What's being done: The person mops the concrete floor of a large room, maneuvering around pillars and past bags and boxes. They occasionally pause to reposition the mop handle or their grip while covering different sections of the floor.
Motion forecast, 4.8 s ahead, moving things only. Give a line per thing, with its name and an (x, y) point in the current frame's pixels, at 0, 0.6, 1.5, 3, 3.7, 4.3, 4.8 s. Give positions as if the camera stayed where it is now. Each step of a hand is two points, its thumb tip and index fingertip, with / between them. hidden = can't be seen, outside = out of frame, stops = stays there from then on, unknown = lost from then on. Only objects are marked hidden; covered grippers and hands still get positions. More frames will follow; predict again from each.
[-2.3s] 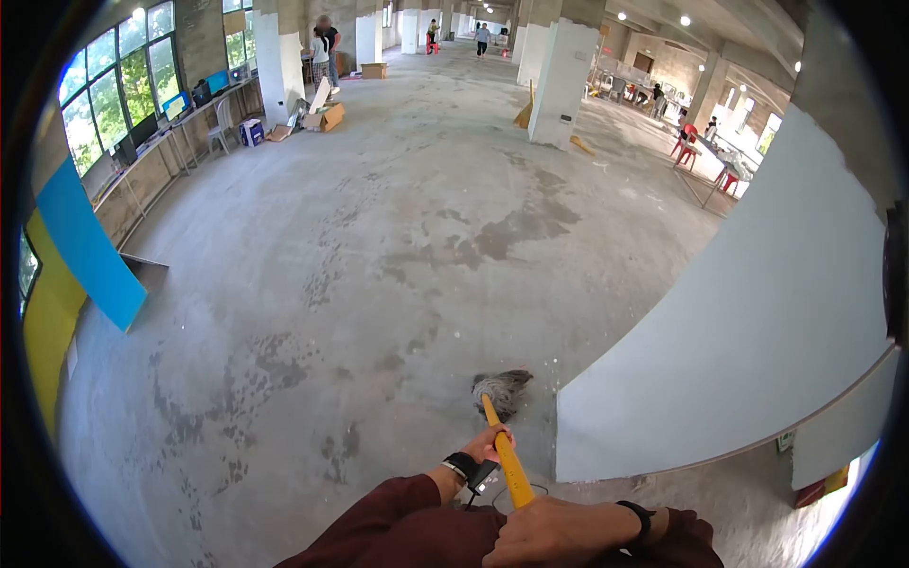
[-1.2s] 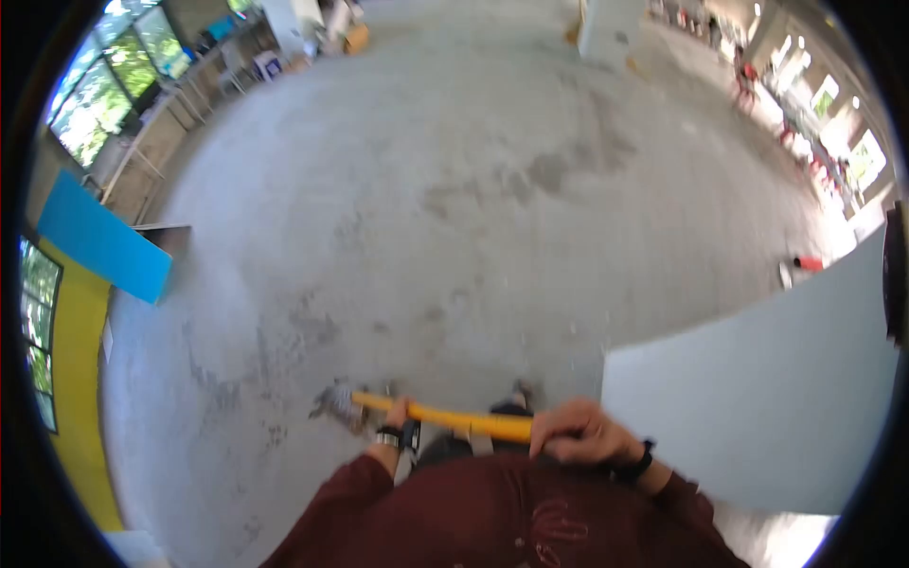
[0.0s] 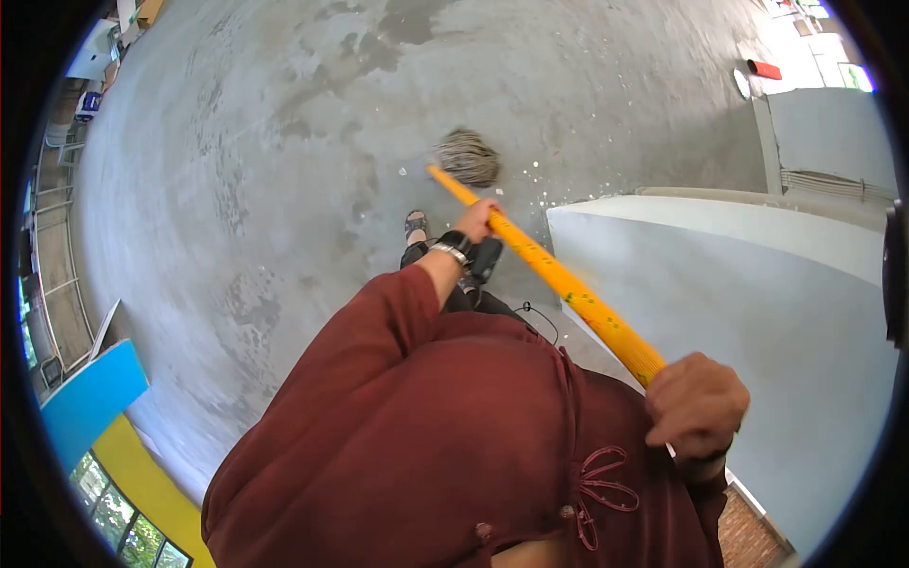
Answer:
string mop with yellow handle: (506, 230) (297, 200) (639, 16) outside outside outside outside
left hand: (491, 202)/(496, 213) (303, 226)/(305, 225) (628, 95)/(626, 95) outside outside outside outside
right hand: (651, 428)/(647, 433) (363, 128)/(350, 137) unknown

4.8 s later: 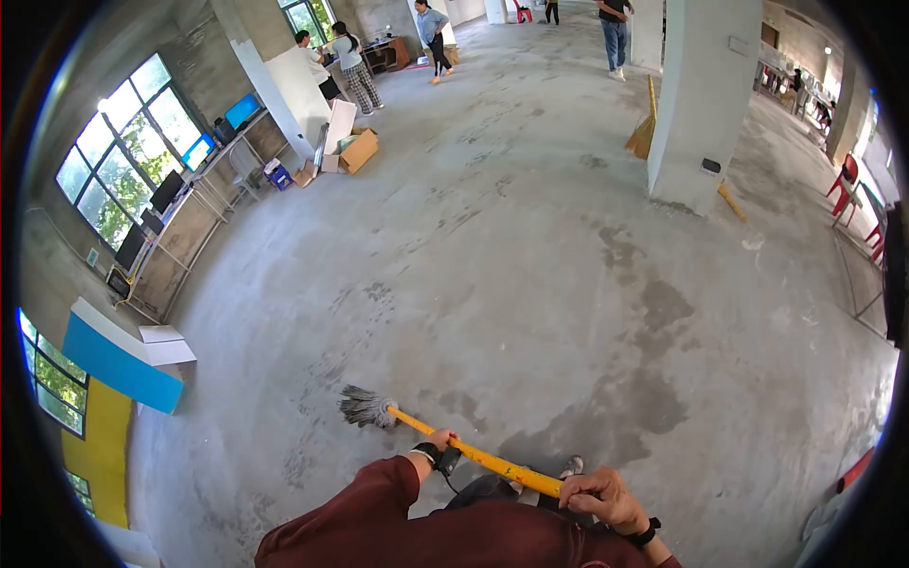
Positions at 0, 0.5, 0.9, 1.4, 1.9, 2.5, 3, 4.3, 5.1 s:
string mop with yellow handle: (463, 449) (658, 419) (704, 359) (560, 288) (442, 293) (537, 241) (621, 166) (465, 170) (627, 113)
left hand: (460, 447)/(459, 438) (634, 419)/(635, 425) (696, 376)/(695, 386) (563, 334)/(565, 328) (431, 330)/(433, 332) (528, 300)/(529, 292) (640, 217)/(641, 217) (464, 225)/(465, 223) (632, 163)/(631, 163)
right hand: (576, 503)/(569, 508) (779, 470)/(776, 467) (767, 398)/(766, 390) (632, 239)/(629, 241) (490, 237)/(487, 243) (598, 177)/(593, 177) (628, 94)/(625, 94) (487, 102)/(483, 100) (635, 55)/(632, 54)

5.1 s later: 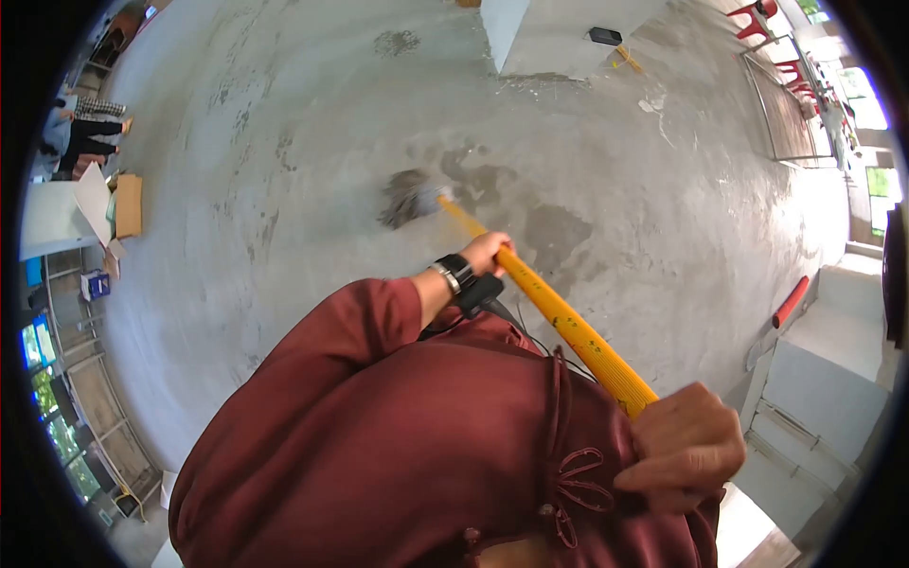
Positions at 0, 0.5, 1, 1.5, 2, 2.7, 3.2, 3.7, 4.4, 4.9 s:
string mop with yellow handle: (513, 264) (536, 143) (371, 98) (454, 104) (631, 197) (531, 185) (421, 133) (478, 160) (591, 177) (660, 145)
left hand: (508, 239)/(508, 250) (545, 158)/(545, 162) (376, 138)/(374, 142) (438, 143)/(435, 149) (613, 221)/(612, 225) (501, 207)/(502, 215) (384, 144)/(381, 147) (456, 175)/(455, 182) (528, 169)/(524, 170) (584, 153)/(582, 156)
right hand: (630, 472)/(619, 476) (634, 306)/(618, 297) (487, 35)/(473, 34) (650, 93)/(645, 86) (780, 293)/(769, 305) (685, 223)/(688, 199) (572, 182)/(567, 162) (636, 225)/(637, 209) (731, 228)/(730, 216) (771, 158)/(770, 152)

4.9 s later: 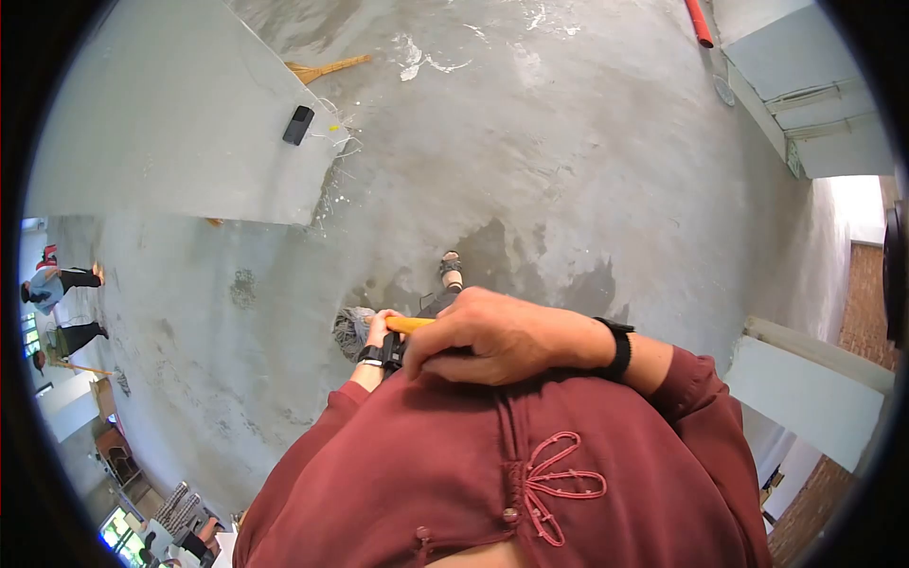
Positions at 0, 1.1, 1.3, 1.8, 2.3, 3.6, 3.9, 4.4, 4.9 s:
string mop with yellow handle: (399, 324) (654, 100) (684, 111) (685, 166) (629, 261) (731, 339) (699, 368) (658, 413) (704, 388)
left hand: (395, 311)/(396, 317) (617, 110)/(617, 115) (655, 120)/(653, 124) (649, 178)/(645, 181) (575, 261)/(573, 263) (700, 320)/(696, 318) (656, 343)/(658, 344) (591, 390)/(593, 395) (635, 372)/(637, 376)
right hand: (438, 370)/(424, 376) (758, 150)/(759, 143) (777, 154)/(775, 149) (806, 188)/(803, 182) (757, 273)/(757, 269) (815, 381)/(812, 379) (792, 388)/(792, 390) (746, 426)/(745, 429) (780, 403)/(780, 404)

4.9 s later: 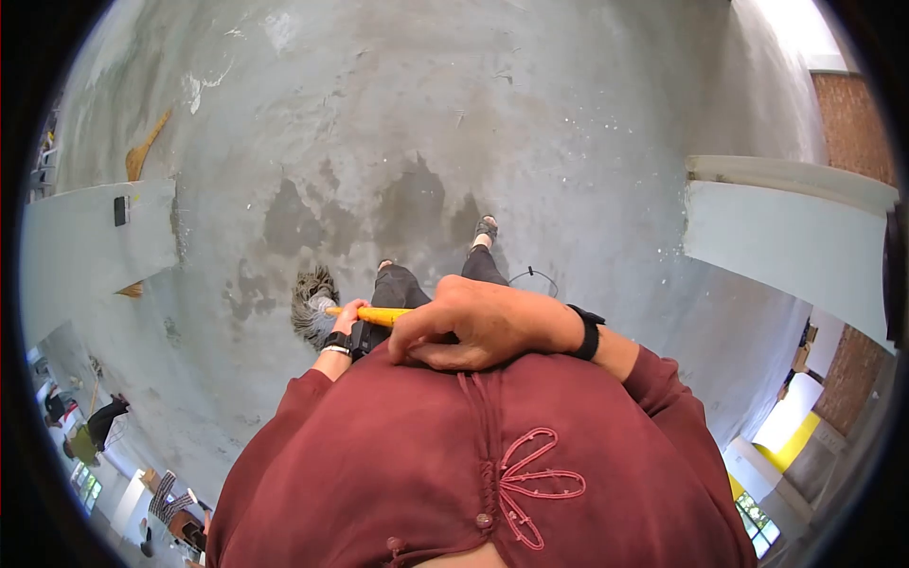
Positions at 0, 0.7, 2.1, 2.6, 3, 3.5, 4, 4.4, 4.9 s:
string mop with yellow handle: (369, 314) (558, 128) (687, 116) (667, 220) (680, 248) (749, 227) (775, 247) (750, 283) (722, 326)
left hand: (363, 300)/(366, 306) (502, 147)/(502, 151) (634, 114)/(630, 115) (603, 215)/(606, 217) (612, 246)/(611, 248) (696, 214)/(696, 218) (741, 233)/(739, 235) (708, 255)/(707, 255) (665, 306)/(667, 309)
right hand: (422, 357)/(404, 363) (726, 129)/(727, 120) (803, 142)/(804, 135) (783, 215)/(785, 213) (786, 249)/(783, 250) (820, 274)/(818, 274) (834, 293)/(829, 296) (820, 325)/(815, 327) (789, 342)/(789, 342)

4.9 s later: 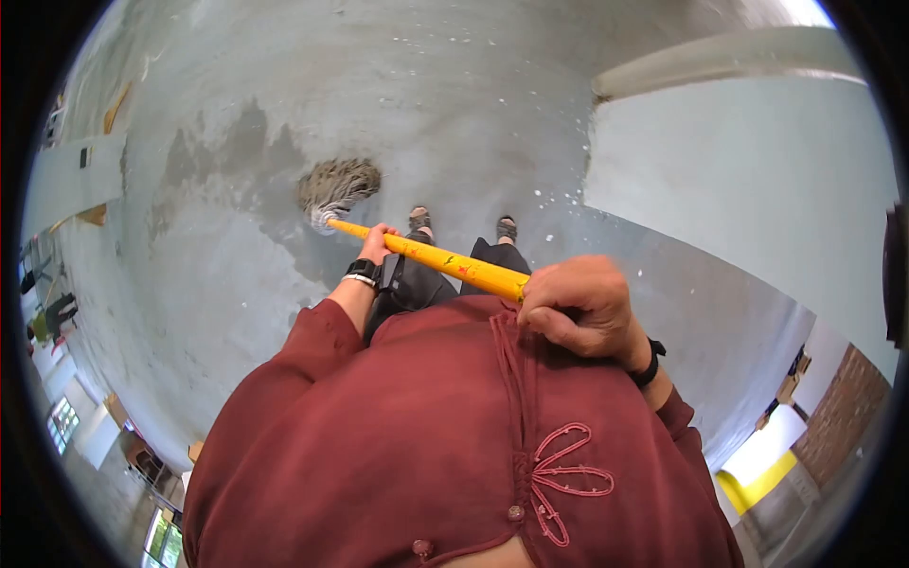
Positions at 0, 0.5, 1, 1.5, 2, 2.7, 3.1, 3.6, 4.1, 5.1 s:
string mop with yellow handle: (398, 244) (628, 239) (684, 275) (652, 334) (469, 464) (461, 464) (458, 482) (445, 503) (421, 481) (413, 506)
left hand: (390, 222)/(390, 227) (582, 209)/(581, 211) (646, 248)/(643, 248) (601, 268)/(606, 273) (447, 373)/(455, 376) (445, 389)/(463, 389) (437, 377)/(459, 372) (426, 397)/(444, 381) (406, 370)/(416, 366) (388, 393)/(397, 392)
right hand: (537, 316)/(539, 316) (745, 375)/(742, 378) (793, 395)/(780, 393) (805, 422)/(797, 423) outside outside/(480, 563) outside outside outside outside

